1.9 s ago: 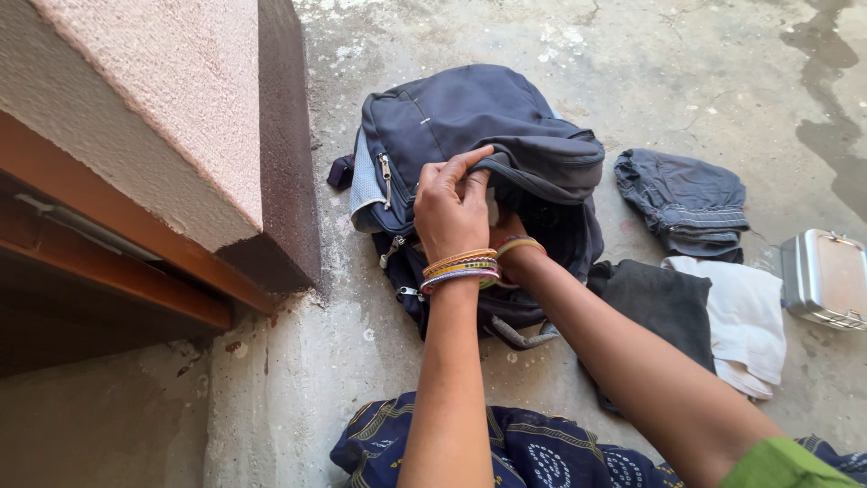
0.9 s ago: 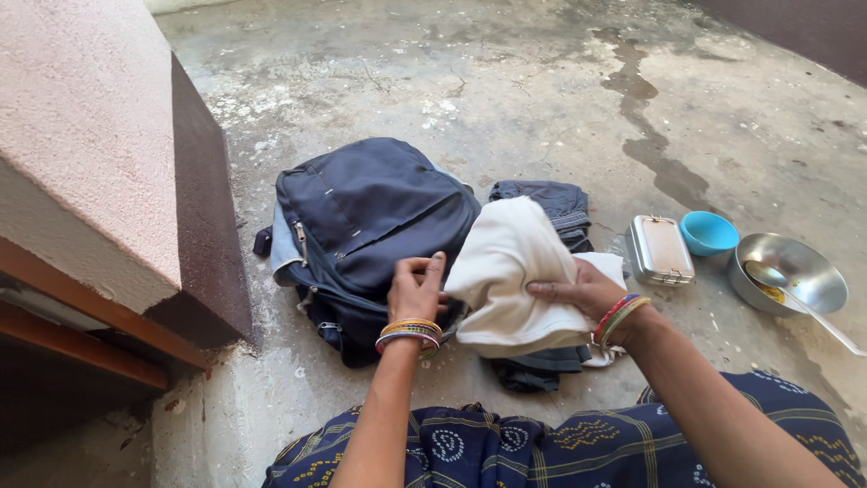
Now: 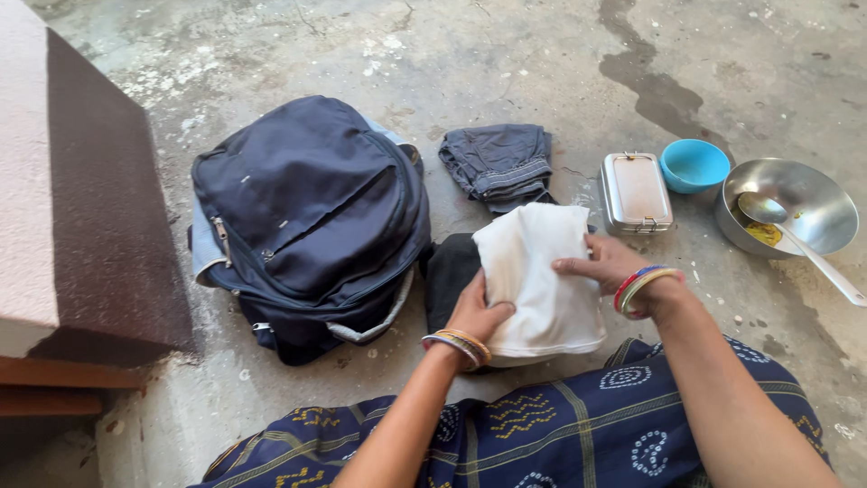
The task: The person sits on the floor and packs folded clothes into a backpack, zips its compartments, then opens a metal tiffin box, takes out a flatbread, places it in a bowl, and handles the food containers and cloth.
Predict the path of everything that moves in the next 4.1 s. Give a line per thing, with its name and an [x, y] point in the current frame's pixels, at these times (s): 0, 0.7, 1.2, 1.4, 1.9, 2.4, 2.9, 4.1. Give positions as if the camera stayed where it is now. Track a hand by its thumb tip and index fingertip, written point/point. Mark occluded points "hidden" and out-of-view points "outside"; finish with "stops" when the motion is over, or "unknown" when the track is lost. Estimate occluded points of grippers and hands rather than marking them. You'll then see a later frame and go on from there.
cream folded garment: [538, 282] [590, 266] stops
black folded garment: [452, 278] [452, 278] [452, 278] [452, 278] [452, 278] [452, 278] [452, 278] [420, 248]
left hand: [514, 307]/[508, 264] [579, 296]/[543, 246] [475, 290]/[472, 249] [397, 287]/[394, 250] [375, 269]/[370, 245] [413, 282]/[415, 260] [453, 311]/[438, 264] [376, 241]/[401, 229]
right hand: [560, 267]/[559, 255] [606, 248]/[622, 224] [571, 248]/[572, 233] [559, 250]/[557, 237] [426, 278]/[416, 259] [427, 284]/[421, 273] [476, 262]/[472, 226] [445, 225]/[448, 189]

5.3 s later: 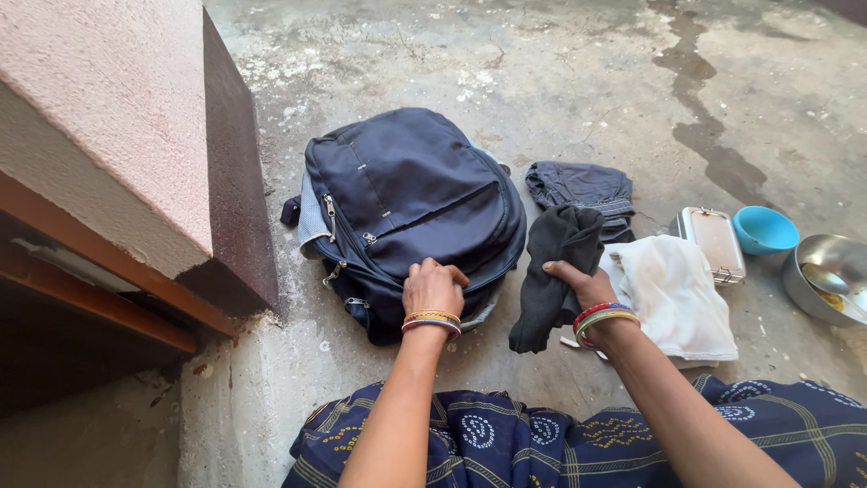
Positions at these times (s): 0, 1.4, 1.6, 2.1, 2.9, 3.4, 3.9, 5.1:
cream folded garment: [671, 298] [671, 298] [671, 298] [671, 298] [671, 298] [671, 298] [671, 298] [623, 262]
black folded garment: [558, 271] [481, 284] [472, 278] [466, 260] hidden hidden hidden hidden
left hand: [458, 284]/[467, 280] [408, 217]/[418, 182] [410, 212]/[425, 177] [410, 209]/[421, 170] [439, 246]/[460, 222] [438, 280]/[460, 263] [594, 335]/[606, 305] [592, 231]/[597, 231]
right hand: [551, 265]/[547, 264] [472, 297]/[483, 248] [437, 261]/[460, 224] [410, 211]/[418, 194] [444, 265]/[447, 247] [543, 279]/[538, 256] [662, 285]/[667, 257] [633, 283]/[615, 262]

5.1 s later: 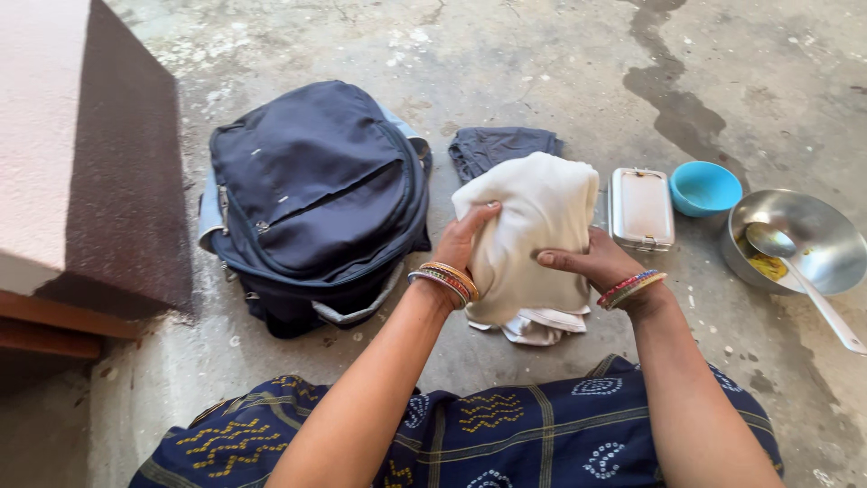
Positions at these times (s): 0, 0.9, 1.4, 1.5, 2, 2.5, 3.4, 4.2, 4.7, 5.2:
navy blue backpack: [318, 203] [318, 203] [318, 203] [319, 206] [285, 213] [260, 205] [283, 202] [326, 201] stops
cream folded garment: [528, 237] [454, 270] [453, 279] [456, 280] [442, 301] [372, 268] hidden hidden hidden hidden
white folded garment with drawstring: [539, 325] [539, 325] [539, 325] [539, 325] [539, 325] [539, 325] [539, 325] [539, 325] [539, 325] [542, 268]
left hand: [494, 206]/[508, 204] [373, 269]/[384, 262] [375, 266]/[374, 226] [367, 253]/[371, 235] [322, 192]/[315, 191] [294, 162]/[291, 156] [325, 174]/[319, 166] [381, 234]/[391, 224] [505, 297]/[507, 255] [535, 317]/[531, 267]
right hand: [542, 259]/[538, 235] [468, 264]/[470, 255] [467, 266]/[480, 262] [469, 268]/[485, 264] [455, 281]/[457, 277] [374, 230]/[370, 231] [379, 241]/[382, 197] [430, 266]/[431, 250] [519, 279]/[519, 250] [547, 260]/[569, 260]

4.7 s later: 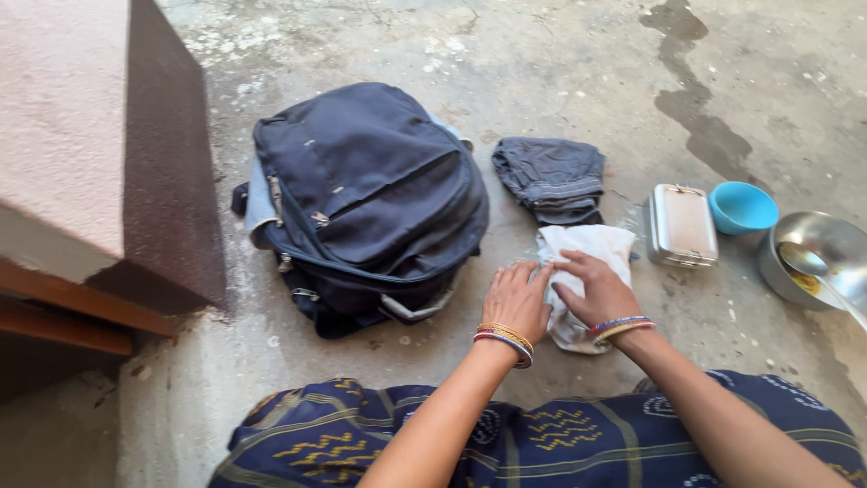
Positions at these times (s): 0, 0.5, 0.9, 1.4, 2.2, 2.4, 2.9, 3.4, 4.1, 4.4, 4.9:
navy blue backpack: [366, 205] [366, 205] [366, 205] [372, 202] [374, 204] [369, 204] [351, 201] [344, 201] [351, 202] [370, 201] [369, 204]
white folded garment with drawstring: [587, 282] [588, 281] [585, 266] [518, 288] [487, 281] [469, 285] [412, 300] [375, 273] [371, 231] hidden hidden
left hand: [544, 304]/[547, 263] [567, 326]/[564, 277] [534, 300]/[544, 267] [429, 285]/[431, 267] [414, 255]/[410, 252] [397, 221]/[390, 222] [370, 175]/[365, 176] [384, 171]/[379, 170] [392, 184]/[384, 182] [415, 217]/[409, 213] [472, 280]/[485, 266]
right hand: [556, 288]/[556, 259] [578, 270]/[595, 272] [568, 260]/[561, 257] [531, 266]/[514, 267] [530, 240]/[519, 240] [516, 245]/[506, 245] [457, 262]/[451, 268] [405, 169]/[384, 179] [371, 218]/[358, 201] [412, 277]/[412, 262] [536, 261]/[532, 231]

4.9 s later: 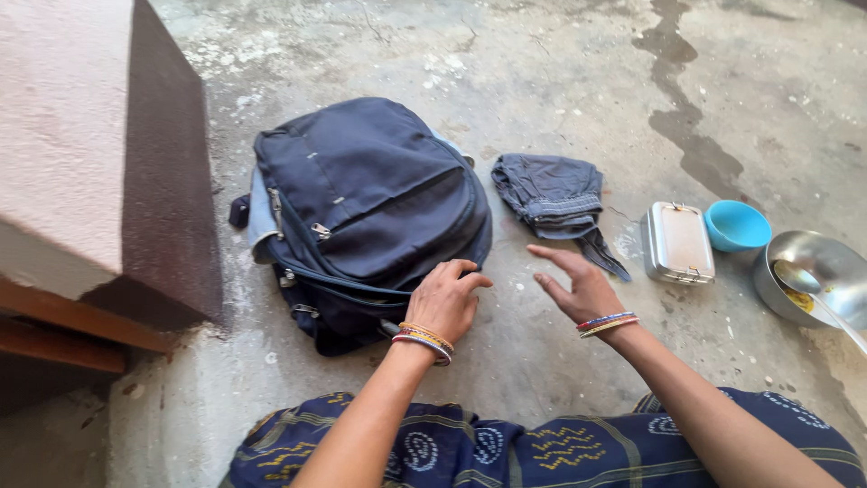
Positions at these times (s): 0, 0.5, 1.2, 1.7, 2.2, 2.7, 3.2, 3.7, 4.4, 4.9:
navy blue backpack: [370, 220] [370, 220] [370, 220] [370, 220] [365, 218] [350, 221] [338, 222] [337, 218] [370, 215] [373, 219]
grey-blue folded shorts: [549, 194] [549, 194] [563, 210] [556, 209] [535, 235] [462, 284] [430, 245] [420, 272] hidden hidden
left hand: [473, 297]/[486, 283] [533, 243]/[494, 220] [554, 229]/[542, 226] [537, 260]/[521, 248] [386, 264]/[398, 231] [373, 223]/[383, 176] [370, 227]/[387, 171] [376, 236]/[407, 189] [377, 285]/[396, 287] [308, 273]/[306, 247]
right hand: [537, 278]/[532, 248] [580, 238]/[609, 216] [608, 226]/[591, 234] [593, 235]/[580, 232] [592, 239]/[585, 241] [515, 265]/[510, 268] [453, 231]/[448, 234] [424, 169]/[399, 174] [471, 252]/[492, 229] [444, 284]/[436, 259]

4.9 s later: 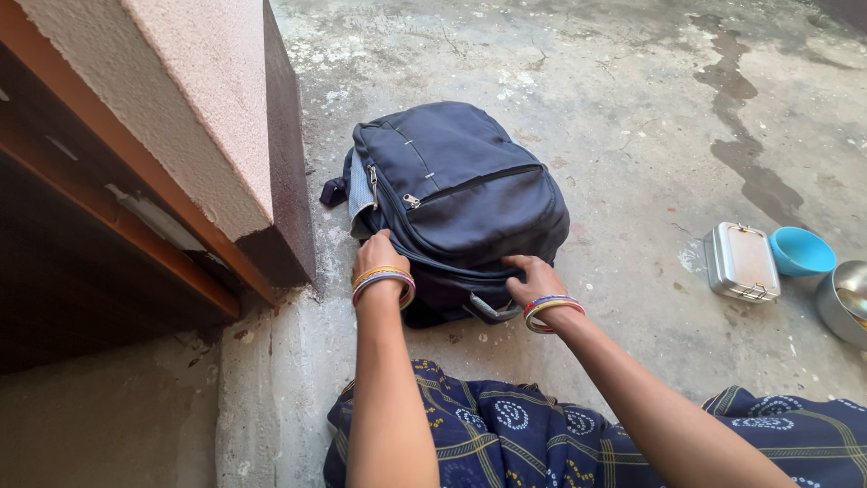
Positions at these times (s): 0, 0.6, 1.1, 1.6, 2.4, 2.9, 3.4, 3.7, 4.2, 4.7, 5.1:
left hand: [390, 254]/[388, 230] [402, 254]/[393, 237] [402, 251]/[396, 251] [403, 240]/[402, 256] [389, 235]/[384, 247] [419, 247]/[413, 267] [407, 246]/[401, 266] [401, 256]/[387, 261] [466, 292]/[464, 279] [471, 293]/[467, 277] [513, 285]/[503, 278]
right hand: [512, 278]/[504, 255] [451, 261]/[441, 251] [412, 265]/[411, 246] [413, 249]/[412, 250] [420, 265]/[418, 271] [436, 272]/[435, 276] [467, 282]/[465, 286] [484, 288]/[482, 289] [499, 289]/[497, 294] [535, 275]/[532, 282] [526, 286]/[534, 292]

